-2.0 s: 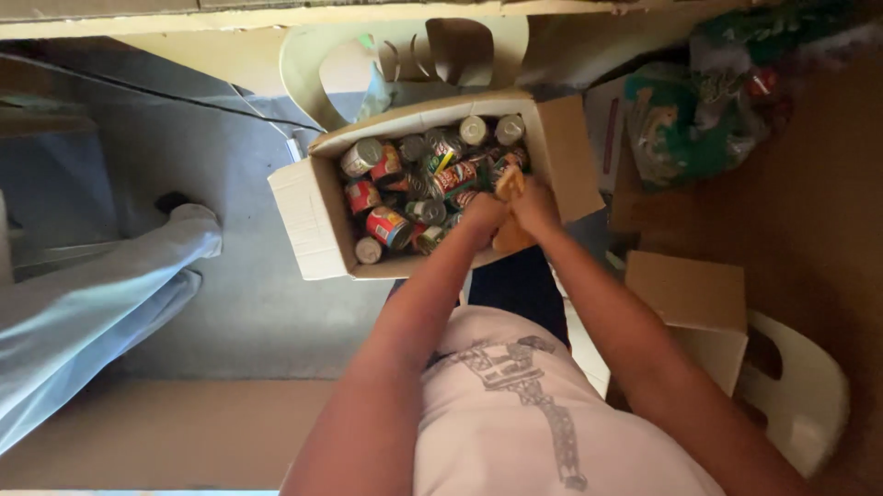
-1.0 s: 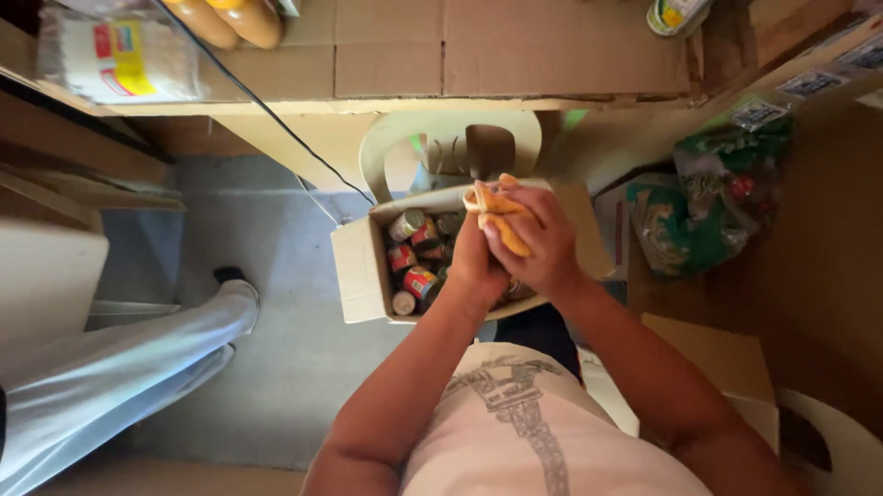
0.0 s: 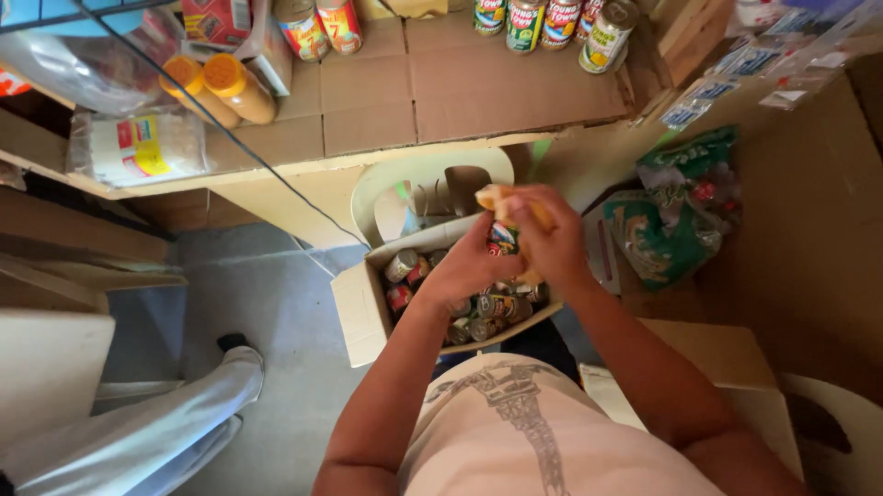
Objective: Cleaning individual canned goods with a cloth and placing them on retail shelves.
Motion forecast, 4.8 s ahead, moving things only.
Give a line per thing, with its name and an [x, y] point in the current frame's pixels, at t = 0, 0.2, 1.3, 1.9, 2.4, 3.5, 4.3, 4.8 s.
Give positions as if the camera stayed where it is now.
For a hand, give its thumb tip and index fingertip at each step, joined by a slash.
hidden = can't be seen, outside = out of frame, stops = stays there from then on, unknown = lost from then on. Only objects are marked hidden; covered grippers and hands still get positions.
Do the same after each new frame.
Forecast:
orange cloth: [521, 220] [542, 241] [591, 107] [604, 101] [518, 255] [499, 270] [550, 203] [536, 248]
red-labelled sardine can: [502, 238] [509, 216] [562, 13] [544, 42] stops
red and green sardine can: hidden hidden hidden hidden [467, 247] [479, 216] [507, 239] [511, 243]
left hand: [522, 264]/[516, 217] [518, 247]/[490, 178] [562, 41]/outside [550, 58]/[519, 2] [467, 250]/[455, 238] [498, 233]/[472, 195] [515, 232]/[490, 208] [497, 238]/[498, 215]
right hand: [508, 213]/[505, 199] [551, 186]/[549, 194] [575, 72]/[611, 4] [576, 78]/[617, 8] [501, 214]/[503, 219] [521, 214]/[505, 207] [570, 178]/[554, 175] [547, 187]/[526, 181]

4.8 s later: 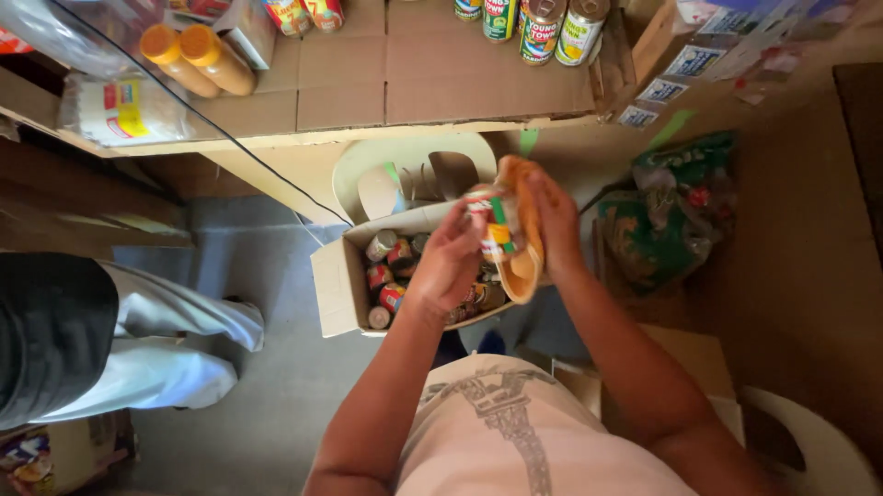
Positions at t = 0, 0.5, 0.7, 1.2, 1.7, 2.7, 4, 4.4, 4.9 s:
orange cloth: [520, 234] [517, 196] [565, 136] [557, 71] [576, 101] [553, 99] [491, 247] [478, 236] [467, 188]
red-labelled sardine can: [542, 30] [542, 30] [542, 30] [570, 15] [576, 52] [557, 24] hidden hidden [558, 5]
red and green sardine can: [493, 225] [487, 143] [491, 62] outside outside outside hidden hidden [499, 13]
green-labelled sardine can: hidden hidden hidden hidden hidden hidden [472, 273] [469, 243] [439, 157]
left hand: [479, 218]/[483, 196] [480, 159]/[481, 130] [492, 103]/[479, 62] [542, 33]/outside [541, 41]/[524, 6] [526, 52]/outside [484, 294]/[467, 266] [480, 254]/[462, 232] [425, 146]/[430, 149]
right hand: [537, 174]/[518, 167] [528, 167]/[531, 152] [566, 108]/[566, 69] [560, 22]/[581, 7] [566, 58]/[596, 44] [551, 54]/[566, 6] [488, 256]/[487, 239] [485, 232]/[485, 222] [455, 186]/[468, 146]

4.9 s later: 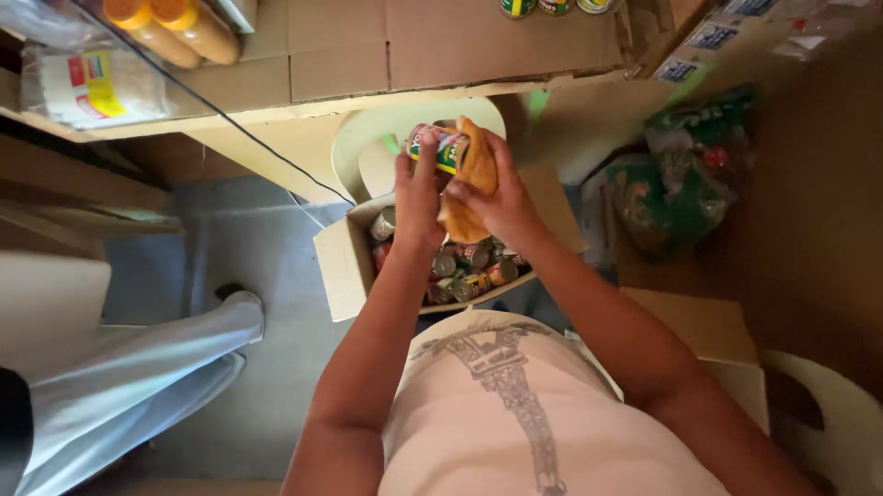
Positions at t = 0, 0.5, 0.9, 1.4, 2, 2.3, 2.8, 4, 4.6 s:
orange cloth: [470, 182] [518, 149] [485, 165] [499, 175] [537, 42] [533, 53] [490, 18] [480, 240] [491, 243]
red and green sardine can: [517, 7] [517, 7] [517, 7] [517, 7] outside outside hidden hidden hidden
green-labelled sardine can: [437, 147] [437, 144] [455, 153] [433, 124] outside outside outside hidden hidden
left hand: [422, 137]/[427, 139] [441, 146]/[408, 125] [450, 145]/[466, 116] [444, 97]/[437, 90] [492, 24]/outside [491, 30]/outside outside [433, 253]/[424, 242] [466, 278]/[441, 268]
right hand: [458, 180]/[469, 135] [543, 116]/[537, 108] [494, 105]/[457, 106] [488, 131]/[487, 114] [513, 12]/outside outside outside [459, 219]/[468, 211] [504, 243]/[501, 226]

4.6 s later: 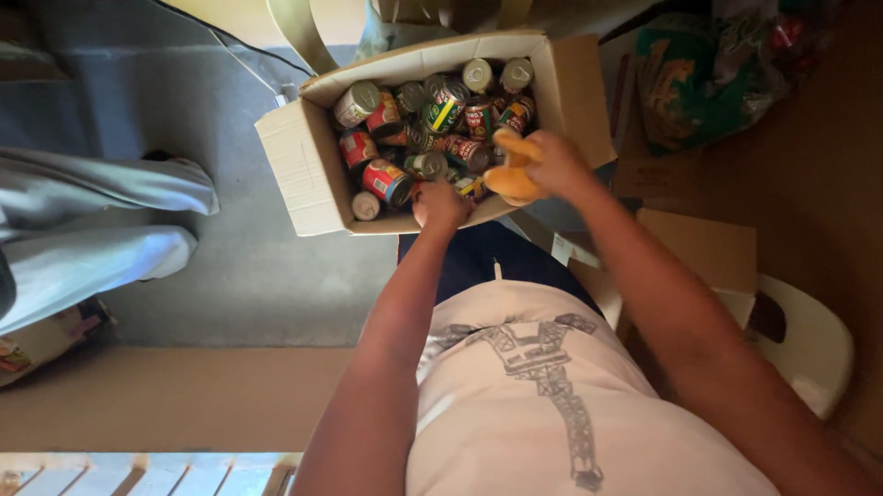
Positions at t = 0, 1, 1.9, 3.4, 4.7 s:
orange cloth: [512, 168] [530, 132] [582, 134] [631, 10] [549, 160]
green-labelled sardine can: hidden [470, 128] [506, 156] hidden hidden
left hand: [474, 206]/[443, 188] [517, 147]/[473, 86] [475, 82]/[529, 87] outside [509, 162]/[462, 105]
right hand: [529, 171]/[528, 146] [512, 155]/[514, 116] [558, 141]/[579, 94] outside [559, 118]/[545, 111]

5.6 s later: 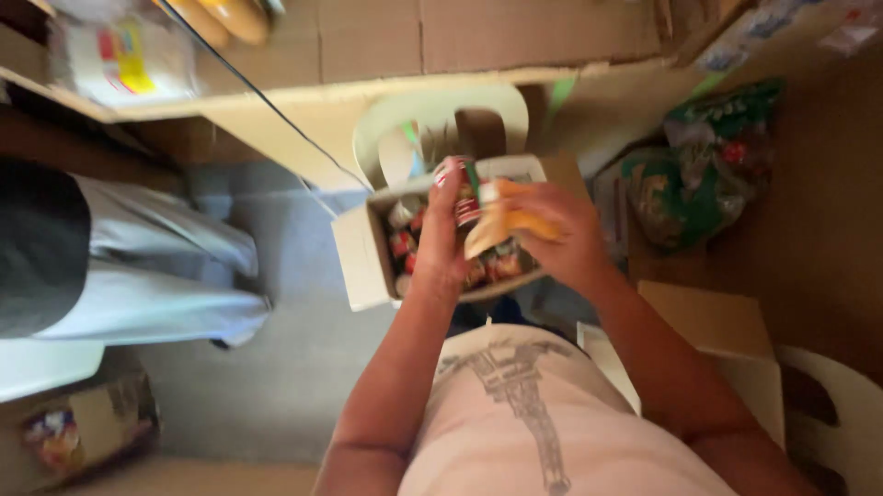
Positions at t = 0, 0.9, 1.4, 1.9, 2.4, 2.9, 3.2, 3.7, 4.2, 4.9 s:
orange cloth: [505, 218] [588, 101] outside outside [475, 179] [453, 253] [461, 237] [483, 191] [526, 166] [494, 163]
red-labelled sardine can: [461, 190] [522, 72] outside outside hidden hidden hidden hidden outside outside
orange-labelled can: hidden hidden hidden hidden hidden hidden [442, 234] [451, 209] [454, 187] [450, 150]
left hand: [445, 171]/[465, 165] [532, 92]/[518, 53] outside outside [453, 183]/[444, 170] [429, 252]/[433, 239] [442, 245]/[438, 222] [461, 223]/[443, 189] [433, 175]/[453, 176] [445, 153]/[419, 96]
right hand: [512, 236]/[504, 215] [604, 115]/[602, 60] outside outside [472, 173]/[475, 156] [451, 252]/[446, 232] [455, 237]/[457, 224] [489, 204]/[481, 187] [532, 167]/[538, 156] [506, 153]/[502, 128]

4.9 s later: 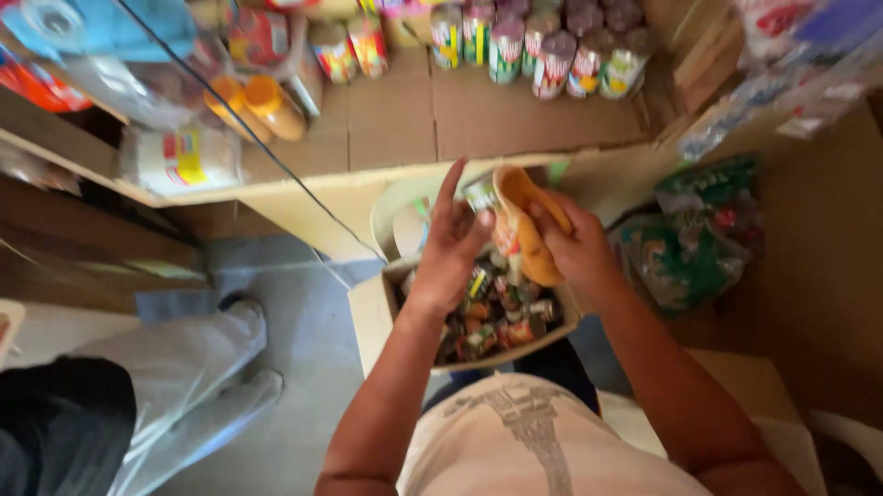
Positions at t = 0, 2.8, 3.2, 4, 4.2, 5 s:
orange cloth: [528, 223] [540, 187] [486, 324] [467, 336] [471, 311] [513, 274]
wide red can with blue and yellow label: [432, 317] [432, 317] [440, 349] [443, 323] [449, 315] [478, 277]
right hand: [539, 214]/[535, 192] [531, 172]/[522, 159] [480, 297]/[478, 299] [458, 317]/[454, 318] [466, 290]/[465, 276] [510, 269]/[511, 247]

